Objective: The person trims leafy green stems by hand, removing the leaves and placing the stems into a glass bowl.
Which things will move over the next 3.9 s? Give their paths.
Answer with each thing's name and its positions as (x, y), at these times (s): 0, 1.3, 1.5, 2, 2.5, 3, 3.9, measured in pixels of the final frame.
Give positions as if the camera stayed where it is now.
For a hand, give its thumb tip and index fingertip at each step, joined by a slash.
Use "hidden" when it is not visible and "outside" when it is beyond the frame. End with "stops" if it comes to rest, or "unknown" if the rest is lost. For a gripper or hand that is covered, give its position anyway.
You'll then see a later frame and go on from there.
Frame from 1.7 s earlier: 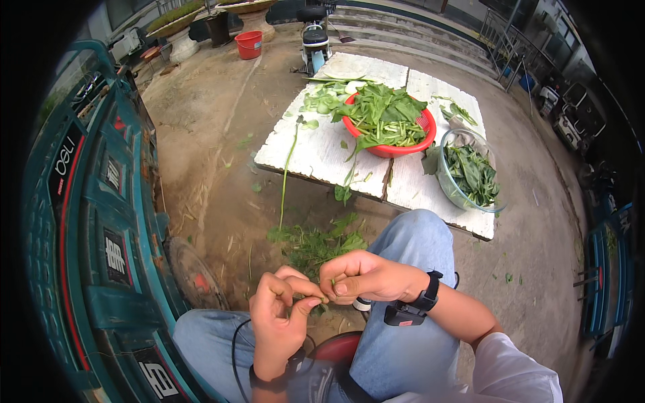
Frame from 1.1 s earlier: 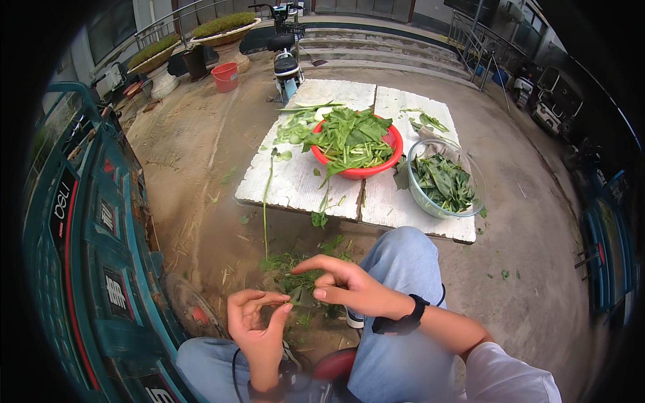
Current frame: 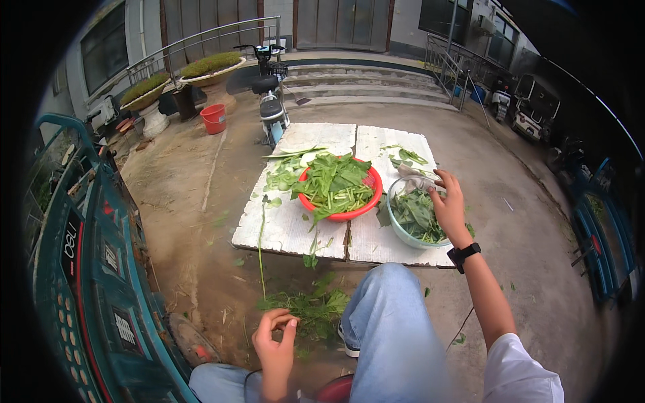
long thin green stem: (260, 240) (214, 306) (219, 319) (229, 332) (228, 312) (248, 334) (223, 327)
left hand: (292, 320)/(286, 313) (230, 323)/(226, 314) (230, 324)/(231, 322) (226, 330)/(228, 331) (237, 327)/(235, 328) (237, 329)/(242, 329) (223, 332)/(229, 328)
right hand: (425, 193)/(430, 174) (218, 304)/(223, 300) (216, 315)/(220, 307) (226, 326)/(223, 319) (232, 316)/(229, 312) (245, 329)/(236, 326) (231, 318)/(225, 318)

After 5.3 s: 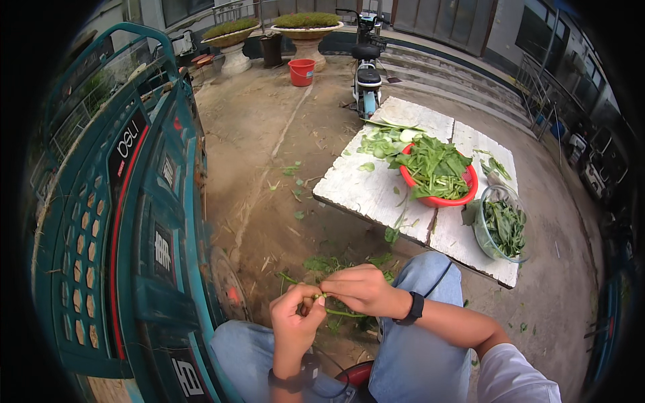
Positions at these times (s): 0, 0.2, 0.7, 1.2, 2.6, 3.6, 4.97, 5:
long thin green stem: (319, 296) (315, 296) (321, 292) (321, 270) (343, 298) (336, 288) stops
left hand: (321, 298)/(319, 297) (316, 298)/(313, 297) (316, 295)/(313, 296) (294, 295)/(289, 296) (340, 295)/(335, 283) (337, 295)/(331, 289) (328, 294)/(327, 288) (327, 294)/(327, 288)
right hand: (330, 295)/(323, 286) (331, 295)/(323, 287) (330, 291)/(323, 283) (367, 236)/(356, 236) (342, 280)/(342, 286) (345, 285)/(344, 280) (339, 288)/(340, 287) (339, 289)/(339, 287)

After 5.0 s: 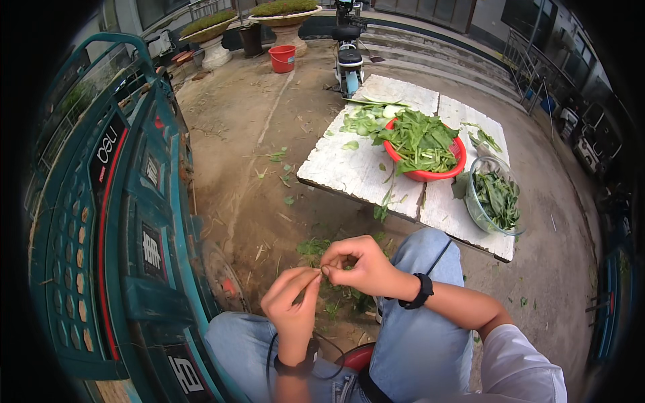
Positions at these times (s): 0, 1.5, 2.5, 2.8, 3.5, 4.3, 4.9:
long thin green stem: (319, 271) (307, 282) (321, 288) (330, 293) (310, 291) (281, 281) (310, 283)
left hand: (315, 277)/(313, 271) (303, 289)/(286, 273) (321, 294)/(307, 276) (319, 291)/(296, 269) (272, 276)/(256, 263) (233, 276)/(220, 272) (302, 282)/(271, 271)
right hand: (326, 271)/(326, 270) (326, 276)/(325, 268) (338, 297)/(329, 285) (336, 293)/(331, 283) (344, 287)/(344, 284) (345, 252)/(339, 249) (325, 291)/(323, 278)

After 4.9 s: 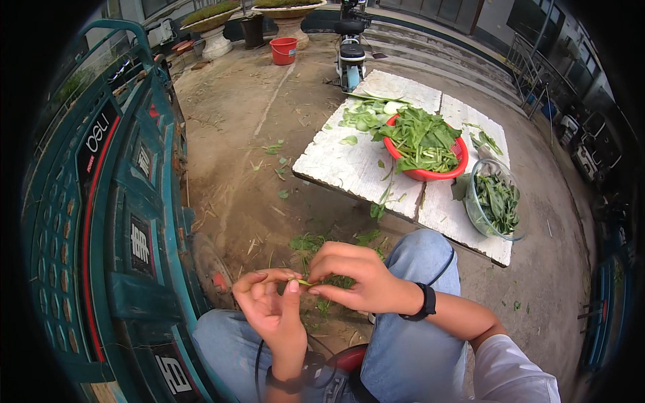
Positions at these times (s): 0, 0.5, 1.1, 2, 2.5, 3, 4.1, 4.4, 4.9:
long thin green stem: (303, 284) (307, 284) (294, 282) (303, 282) (319, 274) (331, 277) (332, 283) (325, 265) (343, 281)
left hand: (294, 283)/(262, 271) (307, 288)/(279, 280) (266, 279)/(242, 268) (288, 279)/(254, 264) (318, 280)/(325, 281) (323, 274)/(335, 278) (301, 262)/(311, 260) (320, 267)/(322, 262) (342, 283)/(341, 277)
right hand: (319, 293)/(317, 280) (321, 288)/(322, 277) (323, 288)/(327, 278) (320, 295)/(311, 270) (329, 270)/(328, 262) (352, 288)/(349, 279) (370, 312)/(371, 303) (360, 299)/(364, 274) (361, 286)/(360, 277)

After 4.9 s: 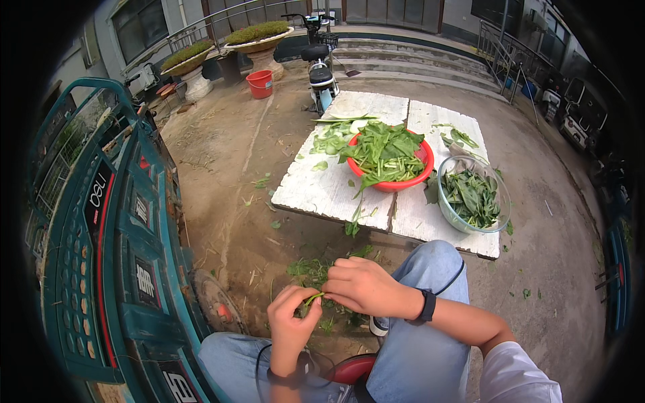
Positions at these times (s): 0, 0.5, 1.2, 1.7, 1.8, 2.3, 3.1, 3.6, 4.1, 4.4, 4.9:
long thin green stem: (315, 296) (324, 298) (324, 303) (330, 296) (330, 293) (324, 299) (327, 298) (314, 298) (316, 301) (319, 300) (328, 296)
left hand: (316, 299)/(314, 293) (322, 304)/(317, 298) (323, 304)/(322, 301) (328, 298)/(331, 293) (328, 300)/(330, 296) (326, 299)/(318, 290) (325, 300)/(321, 295) (308, 301)/(306, 294) (318, 304)/(306, 293) (322, 304)/(309, 291) (328, 305)/(322, 299)
right hand: (332, 300)/(330, 291) (335, 302)/(337, 293) (339, 304)/(331, 296) (340, 276)/(331, 266) (340, 289)/(333, 284) (337, 299)/(335, 295) (334, 297)/(332, 296) (355, 251)/(358, 253) (343, 281)/(335, 272) (332, 302)/(332, 293) (333, 291)/(335, 288)

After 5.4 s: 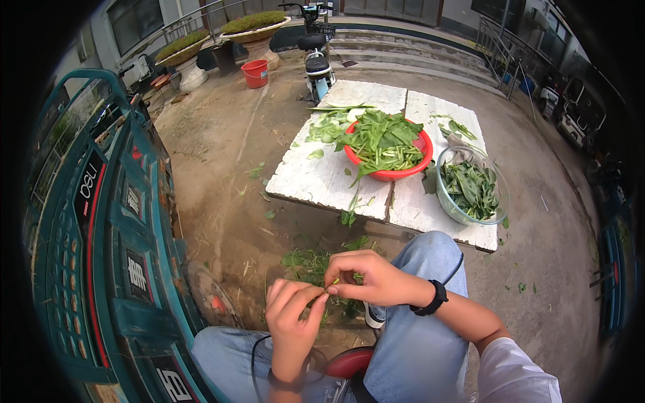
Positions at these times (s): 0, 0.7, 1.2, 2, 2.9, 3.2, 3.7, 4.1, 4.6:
long green stem with a dark leaf: (453, 136) (453, 136) (453, 136) (453, 136) (501, 114) (498, 115) (499, 176) (510, 235) (501, 270)
left hand: (325, 297)/(319, 292) (294, 289)/(289, 287) (307, 275)/(304, 272) (293, 290)/(307, 263) (291, 291)/(285, 281) (403, 235)/(405, 208) (409, 255)/(397, 254) (385, 272)/(388, 256) (385, 276)/(377, 248)
right hand: (333, 292)/(333, 286) (329, 269)/(329, 265) (315, 282)/(318, 275) (470, 187)/(465, 185) (505, 117)/(501, 115) (509, 107)/(501, 108) (501, 181)/(491, 173) (515, 225)/(507, 214) (508, 252)/(503, 239)

